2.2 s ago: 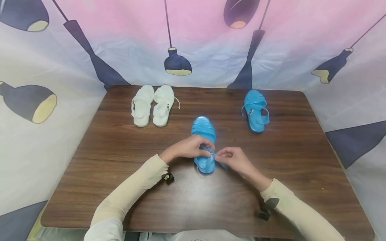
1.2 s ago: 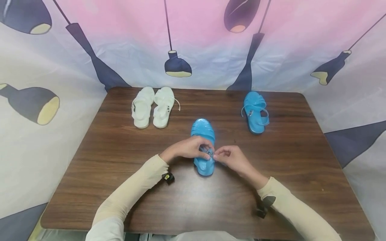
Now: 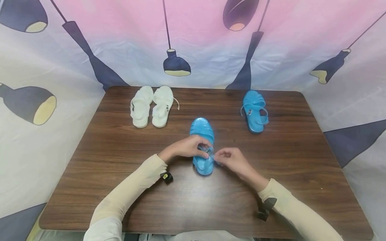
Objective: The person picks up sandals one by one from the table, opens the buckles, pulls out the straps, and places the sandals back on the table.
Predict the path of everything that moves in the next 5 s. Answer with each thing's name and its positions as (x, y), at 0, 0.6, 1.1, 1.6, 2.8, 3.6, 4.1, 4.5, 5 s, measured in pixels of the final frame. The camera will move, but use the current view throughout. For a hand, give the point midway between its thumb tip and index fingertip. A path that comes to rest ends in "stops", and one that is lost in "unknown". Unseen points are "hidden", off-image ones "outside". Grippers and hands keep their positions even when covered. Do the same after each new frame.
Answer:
left hand: (206, 154) (206, 155) (205, 156) (205, 156) (205, 157) (206, 156) (203, 149) (200, 148) (200, 149)
right hand: (210, 158) (209, 158) (208, 157) (208, 156) (207, 152) (212, 152) (211, 156) (201, 152) (203, 153)

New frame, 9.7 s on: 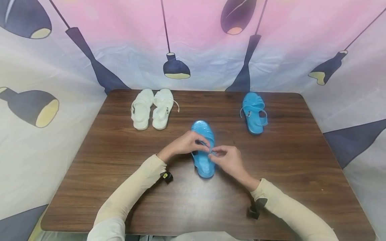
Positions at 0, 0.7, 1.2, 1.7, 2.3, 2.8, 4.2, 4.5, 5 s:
left hand: (205, 151) (202, 150) (205, 151) (202, 149) (202, 150) (197, 142) (190, 152) (196, 157) (198, 157)

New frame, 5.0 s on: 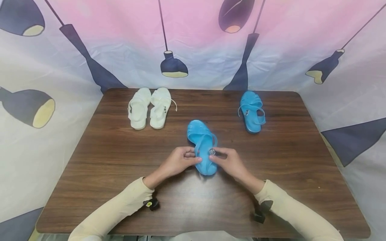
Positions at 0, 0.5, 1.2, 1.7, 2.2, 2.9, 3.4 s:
blue plastic sandal: (203, 147) (208, 139) (232, 117) (260, 104) (277, 103) (277, 108) (274, 112)
left hand: (196, 156) (201, 148) (218, 125) (230, 120) (241, 122) stops
right hand: (206, 153) (211, 145) (238, 123) (268, 109) (284, 106) (283, 109) (279, 113)

